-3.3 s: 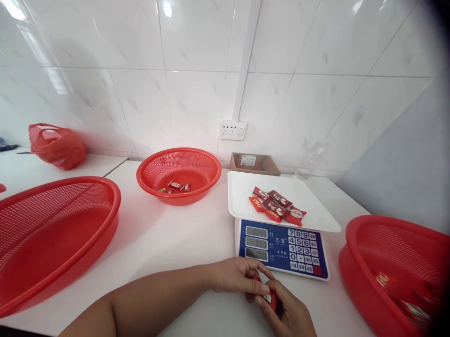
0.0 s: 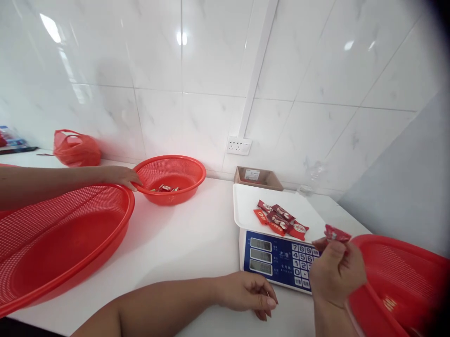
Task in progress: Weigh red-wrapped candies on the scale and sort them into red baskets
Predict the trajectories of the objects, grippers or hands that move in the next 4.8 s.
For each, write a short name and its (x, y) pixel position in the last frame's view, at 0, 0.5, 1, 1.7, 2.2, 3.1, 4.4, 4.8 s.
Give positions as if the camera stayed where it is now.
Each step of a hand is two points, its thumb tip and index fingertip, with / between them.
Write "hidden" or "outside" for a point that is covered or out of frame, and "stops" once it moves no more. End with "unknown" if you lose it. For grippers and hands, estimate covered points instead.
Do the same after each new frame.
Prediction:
small red candy packet: (336, 235) (299, 240) (301, 238) (303, 236) (313, 236) (316, 238) (334, 238) (330, 238)
large red plastic basket: (60, 242) (60, 242) (79, 242) (195, 201) stops
bunch of brown and orange-red candies: (273, 220) (273, 220) (273, 220) (273, 220) (279, 217) (235, 183) hidden hidden
bunch of dark red candies with white labels: (288, 220) (288, 220) (288, 220) (288, 220) (288, 220) (288, 220) (302, 220) (304, 222)
left hand: (275, 307)/(274, 307) (160, 238)/(163, 215) (154, 245)/(157, 218) (245, 230)/(242, 205) (297, 233)/(285, 205) (241, 184)/(229, 190) (325, 235)/(313, 219) (313, 233)/(306, 218)
right hand: (337, 243)/(322, 243) (299, 248)/(291, 250) unknown

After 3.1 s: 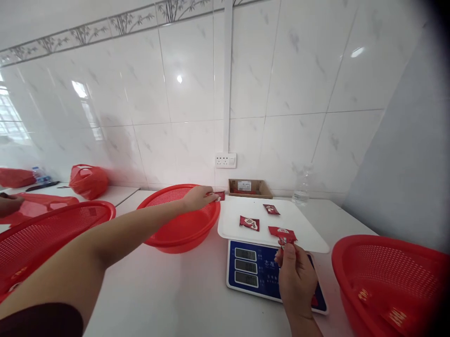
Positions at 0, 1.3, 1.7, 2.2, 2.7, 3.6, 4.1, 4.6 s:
small red candy packet: (286, 241) (302, 239) (299, 239) (298, 239) (296, 239) (285, 240) stops
bunch of brown and orange-red candies: (219, 196) hidden hidden (185, 237) stops
bunch of dark red candies with white labels: (268, 222) (288, 226) (290, 228) (287, 224) (256, 206) (197, 209) (196, 213) (196, 224)
left hand: (218, 195)/(211, 202) (307, 240)/(299, 225) (297, 239)/(292, 224) (297, 231)/(285, 220) (261, 212)/(255, 204) (202, 211)/(198, 205) (200, 216)/(197, 206) (237, 310)/(245, 295)
right hand: (288, 243)/(279, 252) (305, 243)/(292, 254) (303, 244)/(290, 251) (301, 243)/(289, 245) (298, 243)/(287, 249) (285, 245)/(279, 252) unknown

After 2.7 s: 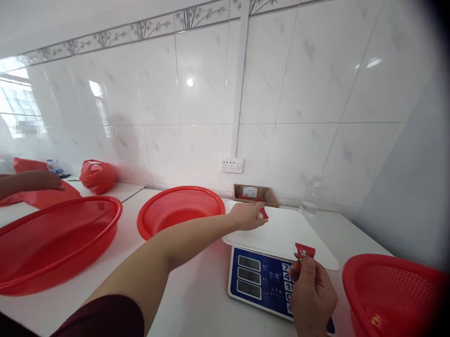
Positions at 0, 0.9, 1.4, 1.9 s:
small red candy packet: (304, 252) (293, 252) stops
bunch of dark red candies with white labels: (262, 213) (201, 212) (199, 215) (199, 226)
left hand: (267, 220)/(262, 211) (207, 214)/(203, 207) (205, 219)/(202, 209) (240, 320)/(248, 305)
right hand: (307, 256)/(294, 261) (293, 257)/(286, 264) unknown

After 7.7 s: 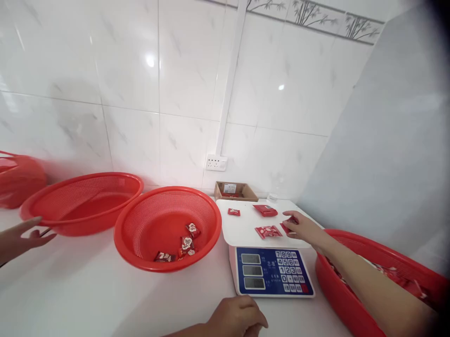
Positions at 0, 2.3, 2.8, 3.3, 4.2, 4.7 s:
small red candy packet: (234, 213) (239, 224) stops
large red snack packet: (265, 211) (240, 212) stops
red and white patterned candy: (268, 231) (251, 232) (256, 232) stops
small dark red candy: (289, 225) hidden (259, 222) stops
right hand: (281, 221)/(281, 215) (239, 207)/(238, 209) unknown

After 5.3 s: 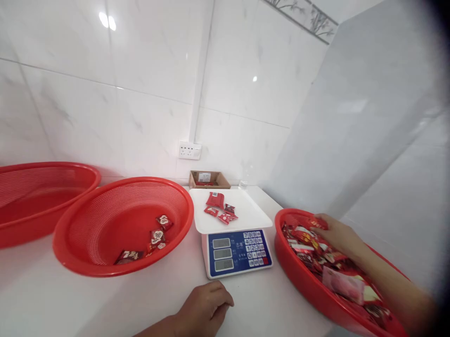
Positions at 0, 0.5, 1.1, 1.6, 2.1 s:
bright red and orange candy: (319, 224) (239, 201) (230, 201) (225, 203) (236, 201)
left hand: (223, 305)/(235, 309) (221, 307)/(233, 305) (227, 309)/(234, 306) stops
right hand: (311, 225)/(311, 218) (234, 205)/(237, 201) (226, 202)/(222, 202) (220, 204)/(217, 204) (233, 200)/(229, 201)

